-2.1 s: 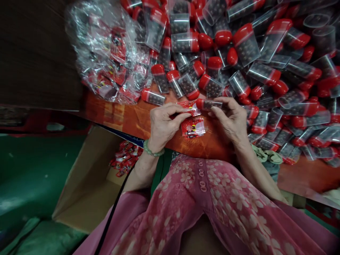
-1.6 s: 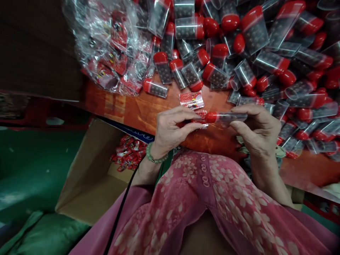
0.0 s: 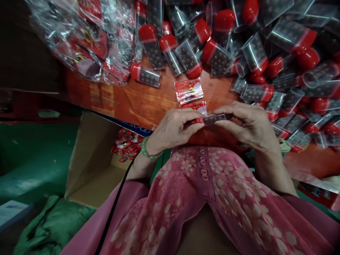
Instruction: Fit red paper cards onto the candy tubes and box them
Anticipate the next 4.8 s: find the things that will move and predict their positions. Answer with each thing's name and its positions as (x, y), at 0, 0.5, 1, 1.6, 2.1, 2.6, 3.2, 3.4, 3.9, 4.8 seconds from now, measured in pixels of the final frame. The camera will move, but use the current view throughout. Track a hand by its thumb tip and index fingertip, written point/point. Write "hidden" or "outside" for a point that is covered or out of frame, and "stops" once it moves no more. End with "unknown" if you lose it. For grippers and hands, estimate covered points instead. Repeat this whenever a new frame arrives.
clear candy tube with red cap: (210, 120) (208, 122) (208, 120) (206, 119) (202, 129) (99, 157) hidden hidden hidden hidden
red printed card sleeve: (194, 123) (196, 125) (197, 125) (201, 131) (200, 135) (100, 157) hidden hidden hidden hidden
clear candy tube with red cap: (146, 75) (146, 75) (146, 75) (146, 75) (146, 75) (146, 75) (146, 75) (146, 75) (145, 82) (217, 120)
red printed card sleeve: (194, 108) (194, 108) (194, 108) (194, 108) (194, 108) (194, 108) (193, 111) (185, 108) (186, 112) (188, 122)
left hand: (205, 126)/(207, 123) (207, 131)/(205, 126) (208, 127)/(208, 126) (210, 121)/(207, 126) (211, 125)/(206, 125) (133, 145)/(133, 134) (195, 122)/(197, 115) (189, 122)/(193, 123) (187, 121)/(190, 125) (201, 126)/(196, 123)
right hand: (214, 123)/(209, 116) (213, 126)/(207, 119) (212, 124)/(216, 112) (202, 135)/(203, 109) (202, 132)/(198, 117) (196, 125)/(193, 112) (200, 122)/(197, 121) (184, 109)/(186, 110) (146, 89)/(143, 76) (219, 127)/(208, 119)

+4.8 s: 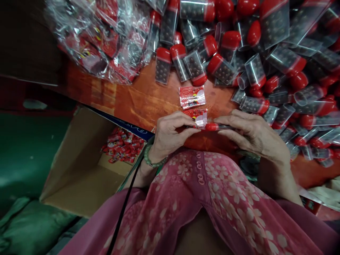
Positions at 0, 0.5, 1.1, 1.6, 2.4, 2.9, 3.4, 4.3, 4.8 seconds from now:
clear candy tube with red cap: (219, 127) (213, 132) (213, 130) (208, 131) (214, 134) (204, 116) (199, 108) (193, 118) (152, 143)
red printed card sleeve: (190, 127) (196, 133) (196, 134) (195, 131) (200, 136) (182, 104) (187, 102) (192, 117) (151, 139)
left hand: (203, 131)/(198, 128) (204, 136)/(199, 134) (206, 137)/(204, 139) (205, 137)/(204, 136) (213, 136)/(210, 137) (192, 116)/(193, 114) (200, 109)/(202, 108) (198, 128)/(209, 126) (158, 151)/(166, 144)
right hand: (220, 134)/(210, 125) (215, 135)/(204, 131) (210, 134)/(205, 133) (207, 134)/(205, 133) (215, 136)/(211, 132) (205, 120)/(204, 110) (202, 119)/(204, 106) (193, 135)/(204, 137) (158, 164)/(178, 151)

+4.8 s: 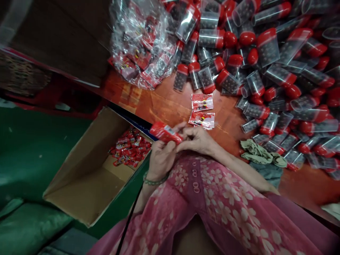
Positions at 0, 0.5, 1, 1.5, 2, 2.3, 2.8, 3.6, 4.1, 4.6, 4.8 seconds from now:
clear candy tube with red cap: (207, 81) (207, 81) (207, 81) (206, 78) (233, 82) (251, 102) (232, 122) (224, 127) (218, 126) (213, 123) (206, 124)
red printed card sleeve: (202, 102) (202, 102) (204, 98) (201, 98) (204, 102) (207, 109) (207, 120) (206, 130) (206, 129) (196, 117) (187, 115)
left hand: (173, 140)/(179, 138) (122, 142)/(126, 141) (205, 110)/(209, 101) (202, 108)/(203, 111) (206, 104)/(206, 108) (212, 112)/(211, 112) (216, 124)/(213, 124) (216, 135)/(216, 130) (215, 131)/(215, 130) (196, 128)/(194, 113) (200, 119)/(199, 113)
right hand: (172, 152)/(188, 147) (209, 116)/(205, 110) (210, 110)/(206, 110) (202, 83)/(202, 69) (234, 83)/(238, 77) (253, 107)/(259, 96) (237, 125)/(232, 120) (227, 129)/(222, 125) (221, 130)/(217, 127) (217, 125)/(217, 120) (208, 125)/(209, 120)

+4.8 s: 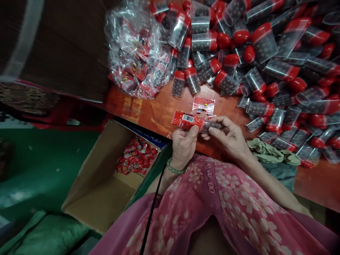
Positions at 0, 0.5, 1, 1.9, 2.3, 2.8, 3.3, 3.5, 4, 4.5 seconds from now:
clear candy tube with red cap: (208, 127) (204, 122) (205, 118) (206, 115) (204, 115) (200, 113) (202, 116) (201, 116) (193, 119) (192, 126)
red printed card sleeve: (188, 121) (185, 112) (185, 109) (191, 107) (190, 108) (195, 110) (198, 113) (198, 114) (195, 119) (195, 127)
left hand: (200, 124)/(199, 118) (200, 117)/(207, 116) (196, 110)/(205, 112) (200, 110)/(209, 116) (200, 109)/(205, 113) (204, 113)/(205, 115) (201, 114)/(205, 121) (203, 115)/(208, 118) (198, 120)/(203, 120) (192, 129)/(199, 129)
right hand: (209, 129)/(211, 123) (205, 126)/(207, 121) (204, 123)/(207, 119) (205, 119)/(207, 115) (206, 122)/(205, 111) (204, 124)/(205, 108) (204, 124)/(209, 116) (204, 124)/(210, 119) (200, 128)/(203, 127) (196, 134)/(200, 130)

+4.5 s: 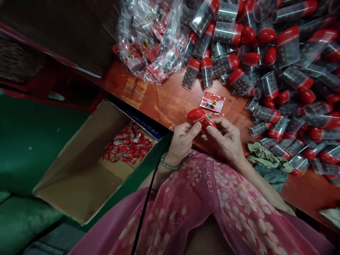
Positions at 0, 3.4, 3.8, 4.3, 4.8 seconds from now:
left hand: (201, 123)/(207, 125) (207, 131)/(214, 125) (207, 130)/(211, 128) (208, 128)/(213, 125) (210, 128)/(210, 126)
right hand: (206, 129)/(208, 126) (239, 188)/(229, 190) (262, 143)/(255, 139) (257, 133)/(251, 130) (256, 129)/(251, 126)

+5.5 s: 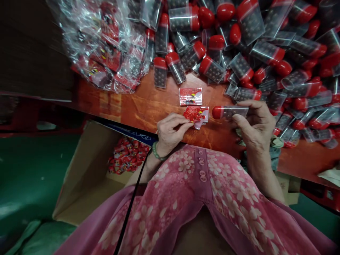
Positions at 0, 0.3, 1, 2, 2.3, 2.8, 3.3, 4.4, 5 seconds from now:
clear candy tube with red cap: (230, 113) (224, 122) (208, 124) (210, 126) (213, 123) (204, 114) (203, 114) (193, 107) (191, 107)
red printed card sleeve: (194, 115) (194, 119) (195, 125) (191, 126) (190, 119) (187, 107) (185, 97) (179, 92) (175, 94)
left hand: (193, 123)/(191, 124) (200, 127)/(196, 126) (199, 130)/(199, 123) (203, 125)/(193, 111) (197, 125)/(193, 122) (194, 118)/(194, 122) (204, 103)/(199, 111) (192, 99)/(199, 104) (186, 99)/(193, 104)
right hand: (233, 116)/(237, 105) (227, 126)/(229, 119) (213, 131)/(202, 127) (204, 132)/(198, 123) (204, 126)/(200, 117) (201, 118)/(199, 106) (202, 119)/(200, 109) (190, 120)/(198, 113) (188, 120)/(195, 113)

